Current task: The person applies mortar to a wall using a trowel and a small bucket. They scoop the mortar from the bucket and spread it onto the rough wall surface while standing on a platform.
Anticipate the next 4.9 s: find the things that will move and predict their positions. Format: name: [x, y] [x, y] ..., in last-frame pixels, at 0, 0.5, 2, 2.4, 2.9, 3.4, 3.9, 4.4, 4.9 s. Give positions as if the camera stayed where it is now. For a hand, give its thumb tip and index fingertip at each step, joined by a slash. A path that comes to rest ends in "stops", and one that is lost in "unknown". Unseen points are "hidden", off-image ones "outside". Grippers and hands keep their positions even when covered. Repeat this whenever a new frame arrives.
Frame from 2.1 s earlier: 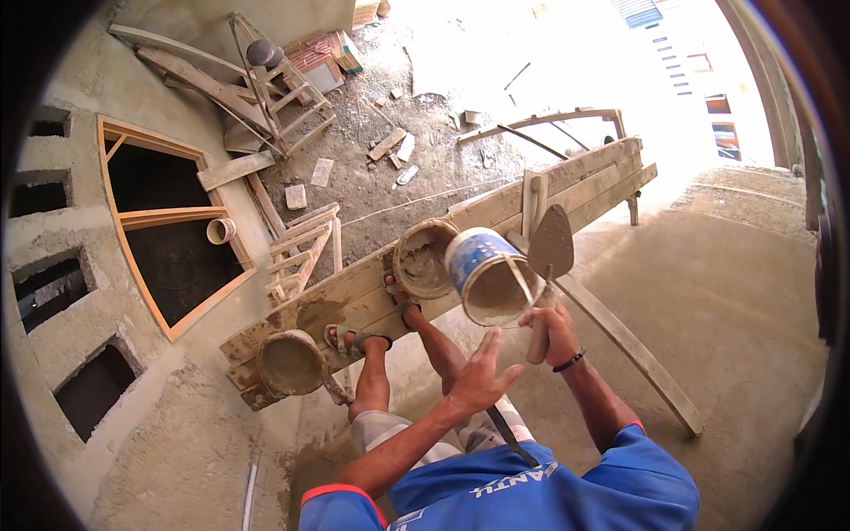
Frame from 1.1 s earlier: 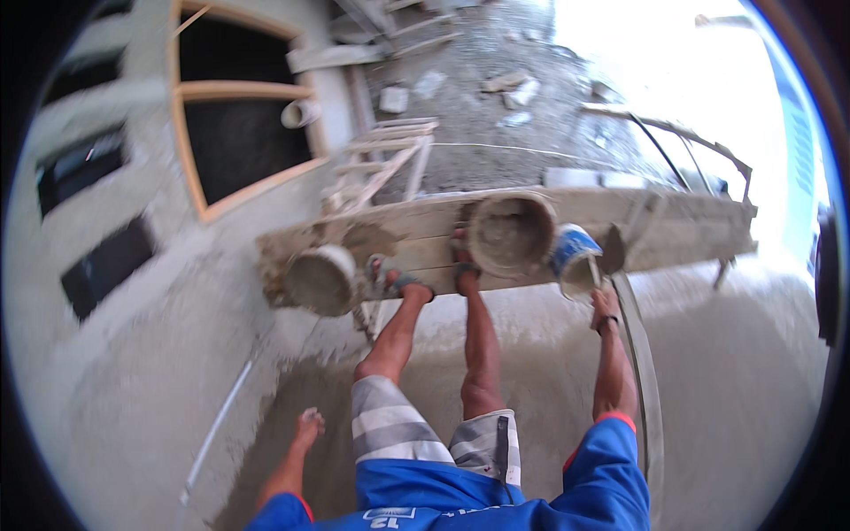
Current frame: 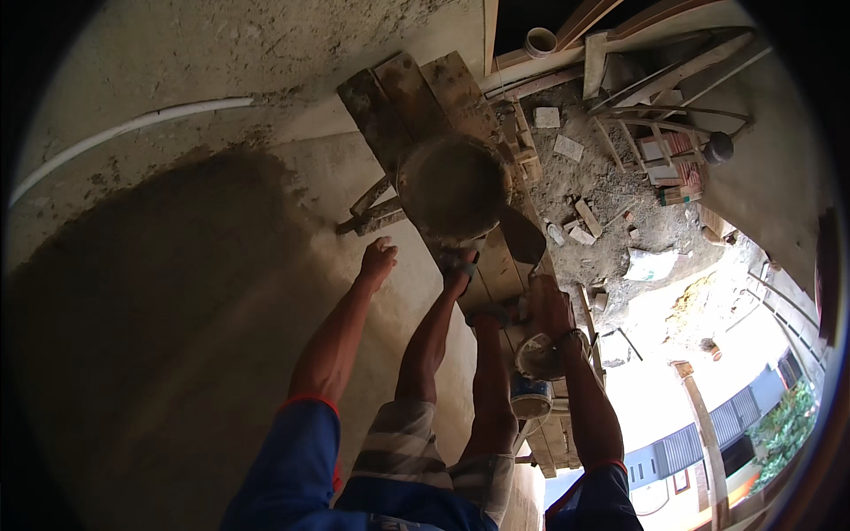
pointed steel trowel: [526, 246] [449, 256] [469, 161] [464, 144] [475, 151] [481, 144] [482, 157] [483, 147] [468, 187]
grey mortar bucket: [453, 189] [453, 189] [453, 189] [453, 189] [453, 189] [453, 189] [453, 189] [453, 160] [454, 166]
left hand: [395, 248]/[389, 240] [410, 214]/[414, 213] [355, 395]/[346, 377] [359, 429]/[351, 414] [377, 446]/[370, 432] [379, 431]/[374, 418] [386, 398]/[382, 385] [399, 170]/[399, 166] [408, 175]/[402, 167]
right hand: [529, 299]/[537, 281] [447, 292]/[451, 285] [474, 187]/[477, 186] [478, 170]/[477, 167] [472, 193]/[476, 188] [481, 177]/[484, 171] [488, 177]/[494, 172] [491, 166]/[496, 161] [480, 197]/[487, 191]

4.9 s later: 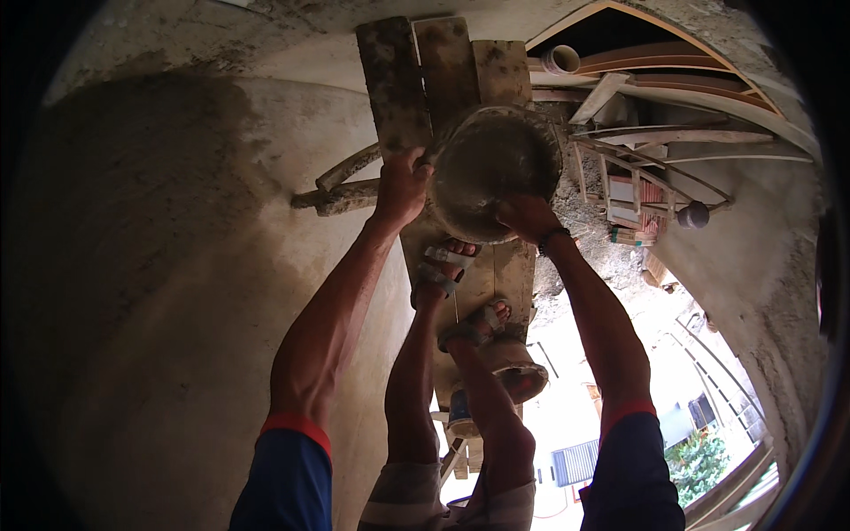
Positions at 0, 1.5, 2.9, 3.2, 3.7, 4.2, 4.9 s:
pointed steel trowel: [489, 199] [581, 387] [497, 403] [500, 385] [490, 383] [489, 384] [488, 369]
grey mortar bucket: [494, 174] [482, 160] stops
reddish mortar-crusted bucket: [515, 376] [515, 376] [518, 385] [522, 394] [523, 397] [519, 398] [521, 389]
left hand: [431, 165]/[423, 151] [515, 321]/[524, 290] [515, 356]/[519, 345] [516, 373]/[518, 362] [507, 388]/[507, 379] [498, 382]/[501, 374] [505, 353]/[509, 343]
right hand: [503, 217]/[508, 211] [552, 424]/[562, 414] [492, 419]/[498, 413] [486, 397]/[490, 396] [481, 395]/[482, 391] [479, 398]/[481, 392] [471, 394]/[473, 388]

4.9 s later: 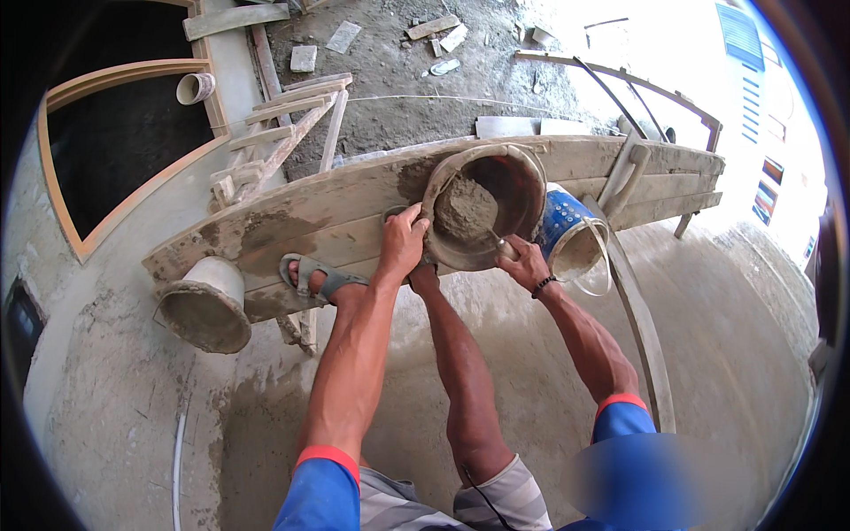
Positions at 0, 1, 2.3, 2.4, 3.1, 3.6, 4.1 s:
pointed steel trowel: [475, 219] [320, 261] [226, 294] [214, 288] [211, 268] [202, 304] [206, 287]
reddish mortar-crusted bucket: [485, 206] [452, 211] stops
left hand: [424, 220]/[419, 204] [245, 318]/[250, 307] [302, 304]/[301, 290] [293, 300]/[296, 285] [242, 340]/[249, 318] [256, 321]/[264, 302] [253, 321]/[261, 303]
right hand: [501, 259]/[503, 244] [373, 296]/[363, 266] [244, 295]/[243, 286] [233, 294]/[232, 286] [230, 272]/[229, 267] [196, 299]/[197, 296] [211, 284]/[211, 276]

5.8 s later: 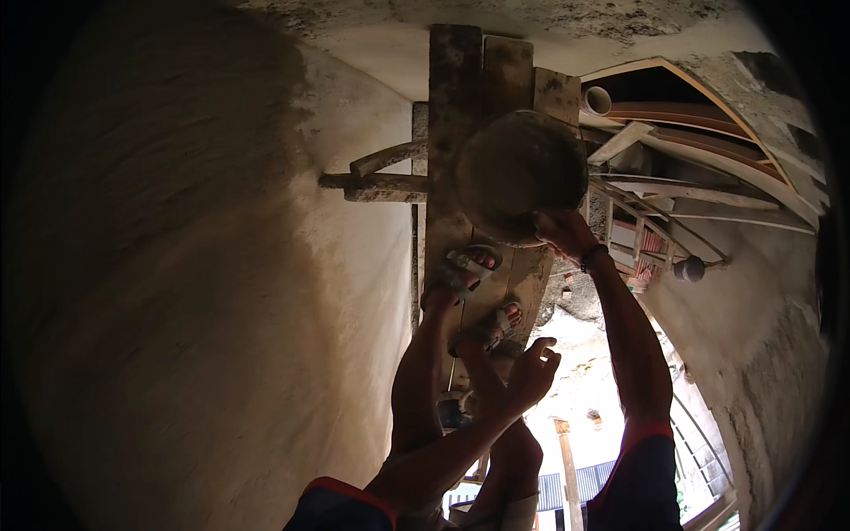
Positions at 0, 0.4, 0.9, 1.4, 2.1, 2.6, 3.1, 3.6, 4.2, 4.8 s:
pointed steel trowel: [529, 212] [577, 189] [537, 192] [518, 218] [567, 205] [547, 194] [581, 194] [537, 216] [577, 217] [528, 236]
grey mortar bucket: [521, 178] [521, 178] [521, 178] [521, 178] [521, 178] [521, 178] [539, 185] [534, 194] stops
left hand: [558, 353]/[556, 342] [559, 357]/[555, 345] [278, 450]/[256, 428] [185, 498]/[147, 501] [162, 514]/[121, 514] [363, 313]/[331, 270] [501, 137]/[489, 118] [479, 176]/[462, 161] [486, 174]/[470, 153] [498, 169]/[489, 147]
right hand: [537, 236]/[535, 224] [582, 218]/[585, 198] [538, 220]/[541, 215] [529, 232]/[531, 222] [562, 232]/[569, 216] [537, 229]/[546, 224] [585, 219]/[588, 212] [531, 241]/[532, 231] [577, 254]/[582, 230] [536, 256]/[537, 244]

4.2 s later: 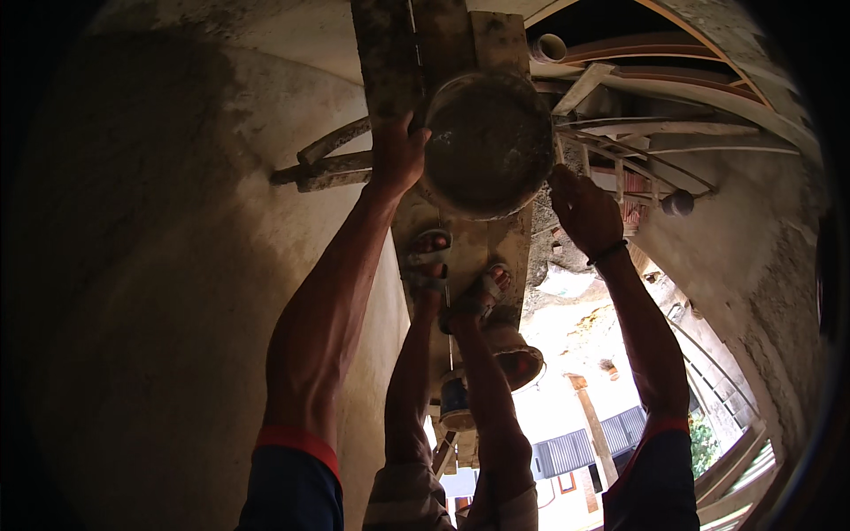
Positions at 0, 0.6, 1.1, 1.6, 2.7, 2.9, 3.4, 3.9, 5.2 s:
pointed steel trowel: [542, 154] [494, 188] [492, 163] [395, 111] [492, 158] [479, 160] [494, 123] [107, 290] [587, 247]
left hand: [429, 128]/[408, 111] [440, 119]/[426, 100] [376, 199]/[352, 160] unknown
right hand: [551, 195]/[551, 168] [507, 208]/[506, 196] [502, 203]/[504, 187] [382, 179]/[400, 148] [489, 180]/[496, 173] [488, 185]/[485, 182] [498, 199]/[502, 173] [169, 368]/[157, 335] [582, 289]/[574, 290]

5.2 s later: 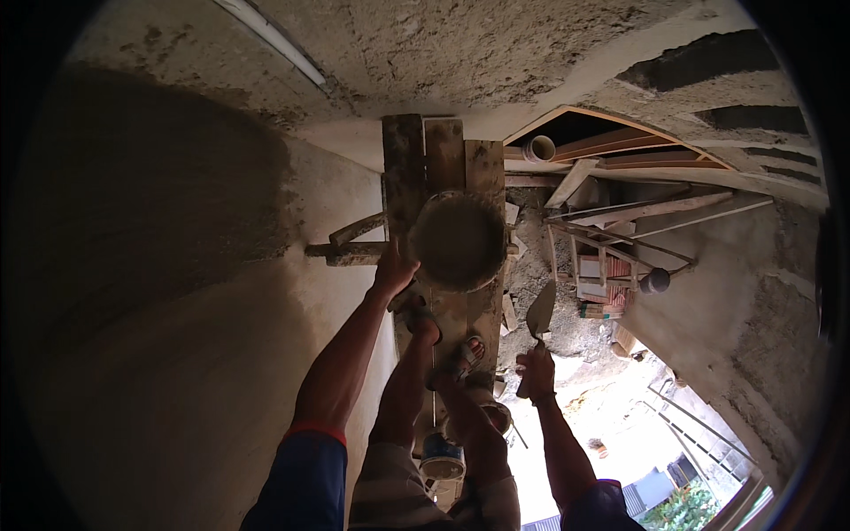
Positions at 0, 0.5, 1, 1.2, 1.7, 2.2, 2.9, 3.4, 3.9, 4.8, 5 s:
pointed steel trowel: [541, 319] [523, 242] [459, 170] [439, 174] [419, 187] [428, 205] [396, 235] [283, 198] [402, 204] [381, 210] [356, 198]
grey mortar bucket: [457, 242] [458, 245] [428, 248] [414, 247] [417, 252] [414, 238] [408, 238] [409, 235] [413, 232] [404, 241] [408, 244]
left hand: [422, 262]/[399, 234] [425, 241]/[416, 224] [405, 277]/[400, 272] [397, 282]/[393, 281] [389, 277]/[391, 273] [393, 269]/[391, 256] [384, 269]/[385, 257] [388, 267]/[389, 258] [393, 264]/[393, 252] [386, 265]/[386, 256] [384, 269]/[385, 259]
right hand: [535, 349]/[531, 352] [515, 258]/[511, 265] [468, 206]/[479, 204] [443, 204]/[453, 201] [457, 197]/[447, 181] [450, 204]/[434, 194] [436, 219]/[416, 208] [299, 168]/[298, 160] [436, 178]/[421, 180] [422, 177]/[400, 171] [377, 157]/[360, 154]

